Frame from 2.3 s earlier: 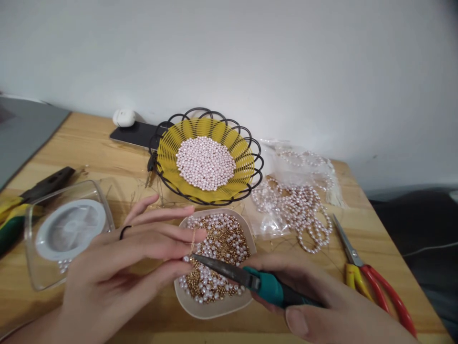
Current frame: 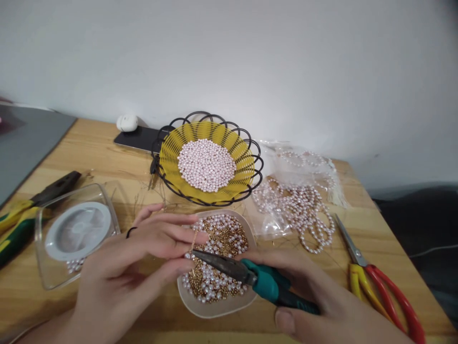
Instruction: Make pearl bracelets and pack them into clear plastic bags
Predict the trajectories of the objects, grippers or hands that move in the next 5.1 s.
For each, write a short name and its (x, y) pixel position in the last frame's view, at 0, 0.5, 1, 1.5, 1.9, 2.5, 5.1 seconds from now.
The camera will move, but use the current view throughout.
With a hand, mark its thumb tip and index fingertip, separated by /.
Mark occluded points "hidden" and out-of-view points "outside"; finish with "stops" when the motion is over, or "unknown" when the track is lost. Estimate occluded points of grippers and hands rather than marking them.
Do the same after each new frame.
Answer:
teal-handled needle-nose pliers: (254, 276) (254, 275) (252, 279) (259, 288) (254, 283) (252, 283) (275, 254)
thin gold chain with pearl: (192, 247) (195, 243) (192, 244) (197, 254) (192, 249) (190, 245) (140, 274)
left hand: (191, 253)/(195, 259) (192, 249)/(205, 246) (194, 249)/(201, 255) (197, 253)/(207, 263) (204, 261)/(205, 260) (191, 254)/(197, 257) (123, 250)/(130, 282)
right hand: (270, 316)/(246, 258) (268, 311)/(243, 257) (266, 317)/(239, 261) (285, 319)/(239, 299) (279, 316)/(238, 275) (272, 317)/(237, 267) (300, 276)/(244, 251)

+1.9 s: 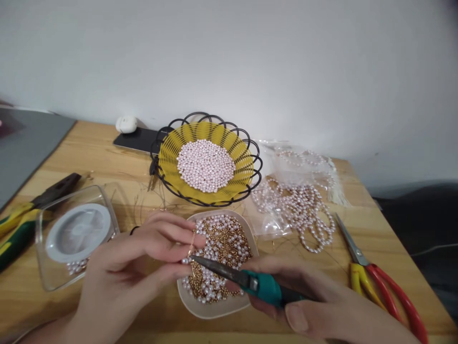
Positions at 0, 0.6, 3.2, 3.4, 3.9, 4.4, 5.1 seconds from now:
teal-handled needle-nose pliers: (253, 283) (251, 284) (274, 254) (270, 266) (255, 268) (253, 268) (253, 273)
thin gold chain with pearl: (190, 250) (189, 246) (139, 275) (143, 288) (194, 229) (192, 240) (193, 243)
left hand: (203, 261)/(203, 261) (190, 254)/(195, 258) (122, 252)/(129, 283) (145, 271)/(146, 283) (195, 232)/(195, 232) (190, 247)/(189, 243) (194, 248)/(194, 246)
right hand: (278, 317)/(238, 275) (272, 317)/(237, 268) (299, 276)/(243, 251) (300, 298)/(237, 251) (262, 311)/(234, 252) (254, 308)/(229, 256) (264, 316)/(237, 256)

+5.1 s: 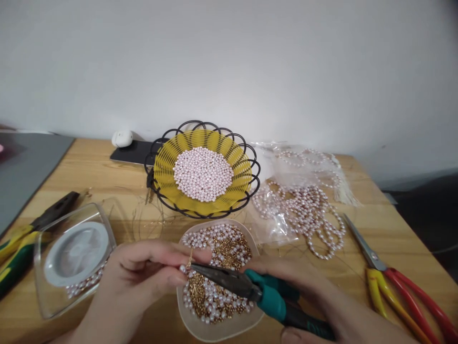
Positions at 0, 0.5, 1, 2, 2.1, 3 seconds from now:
teal-handled needle-nose pliers: (258, 290) (262, 293) (265, 294) (266, 299) (266, 299) (268, 309)
thin gold chain with pearl: (189, 263) (191, 268) (193, 272) (190, 278) (191, 278) (191, 286)
left hand: (191, 268)/(188, 268) (191, 278)/(189, 273) (189, 281)/(188, 279) (194, 284)/(191, 282) (191, 285)/(189, 284) (192, 297)/(190, 294)
right hand: (272, 341)/(240, 271) (275, 340)/(242, 271) (283, 337)/(246, 273) outside/(246, 277) outside/(245, 275) outside/(244, 290)

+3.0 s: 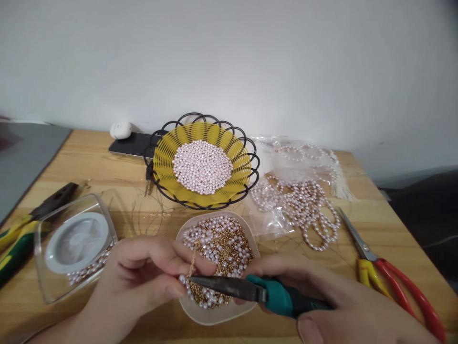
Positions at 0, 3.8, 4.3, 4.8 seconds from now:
thin gold chain with pearl: (190, 270) (188, 256) (184, 266) (181, 268)
left hand: (191, 281)/(189, 277) (173, 259)/(202, 245) (179, 266)/(191, 265) (180, 267)/(196, 261)
right hand: (287, 339)/(240, 277) (270, 325)/(243, 275) (274, 334)/(237, 275) (275, 328)/(239, 274)

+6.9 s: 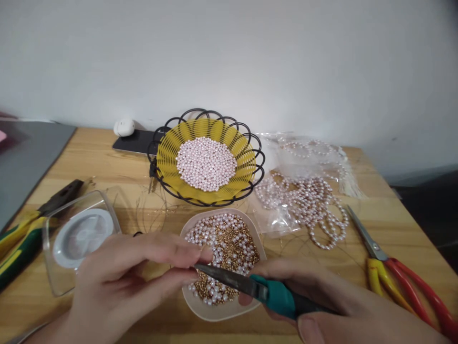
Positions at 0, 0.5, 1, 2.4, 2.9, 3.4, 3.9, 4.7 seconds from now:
teal-handled needle-nose pliers: (263, 291) (265, 297) (266, 296) hidden (264, 290) (267, 297) (267, 301) (262, 299)
left hand: (198, 269)/(207, 264) (200, 274)/(202, 275) (200, 270)/(207, 269) (198, 285)/(197, 270) (197, 265)/(206, 253) (194, 277)/(199, 269) (199, 281)/(208, 275) (183, 262)/(199, 264)
right hand: (283, 324)/(244, 279) (298, 341)/(245, 284) (297, 338)/(244, 287) unknown

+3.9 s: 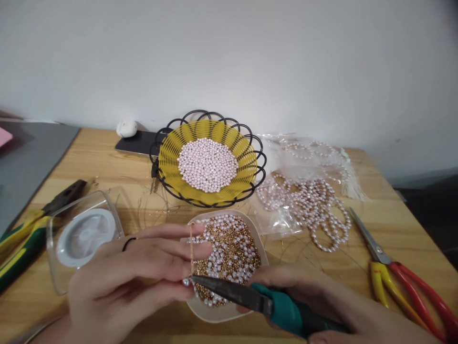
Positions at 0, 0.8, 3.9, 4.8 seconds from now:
teal-handled needle-nose pliers: (268, 303) (263, 301) (260, 294) (260, 292)
left hand: (201, 282)/(209, 276) (184, 263)/(200, 265) unknown
right hand: outside/(245, 281) outside/(237, 283) (266, 330)/(238, 283) (269, 324)/(236, 284)

